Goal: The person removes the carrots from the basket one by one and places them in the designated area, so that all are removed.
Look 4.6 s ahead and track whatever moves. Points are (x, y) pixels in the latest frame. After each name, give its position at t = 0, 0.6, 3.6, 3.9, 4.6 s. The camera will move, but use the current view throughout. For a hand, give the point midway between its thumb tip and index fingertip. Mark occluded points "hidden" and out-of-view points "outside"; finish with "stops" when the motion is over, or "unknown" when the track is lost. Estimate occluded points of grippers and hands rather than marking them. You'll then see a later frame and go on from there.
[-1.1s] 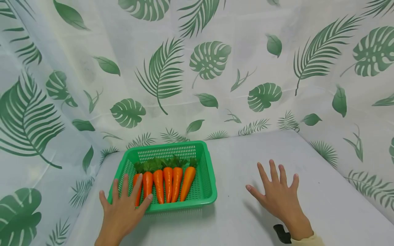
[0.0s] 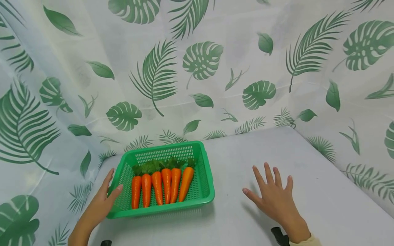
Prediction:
left hand: (126, 175) (118, 169) unknown
right hand: (255, 178) (255, 183) (246, 164) (239, 158) (219, 150)

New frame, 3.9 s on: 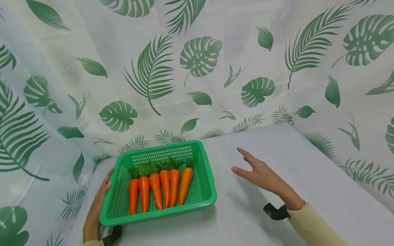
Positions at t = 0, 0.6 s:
right hand: (240, 158) (220, 150)

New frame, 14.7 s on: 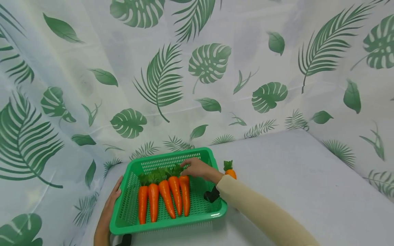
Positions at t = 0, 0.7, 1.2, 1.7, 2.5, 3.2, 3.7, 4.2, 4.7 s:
orange carrot with green top: (185, 193) (185, 193) (186, 193) (186, 193) (186, 193) (185, 191) (186, 187) (189, 182) (195, 181)
right hand: (187, 170) (187, 174) (185, 175) (185, 177) (185, 178) (186, 174) (187, 170) (191, 166) (196, 163)

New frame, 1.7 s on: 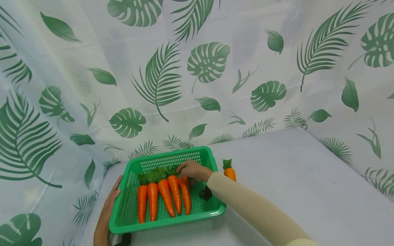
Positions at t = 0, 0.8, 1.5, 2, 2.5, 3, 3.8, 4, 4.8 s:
orange carrot with green top: (185, 192) (185, 192) (184, 190) (186, 186) (189, 181) (194, 180) (208, 178) (212, 178) (223, 180)
right hand: (184, 176) (184, 177) (185, 173) (187, 169) (190, 165) (196, 162) (209, 160) (212, 160) (223, 161)

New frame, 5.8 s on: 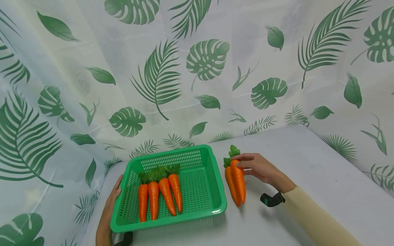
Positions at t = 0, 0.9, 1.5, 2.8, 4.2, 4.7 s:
right hand: (240, 162) (245, 166) (245, 168) (249, 150) (215, 140) (201, 143)

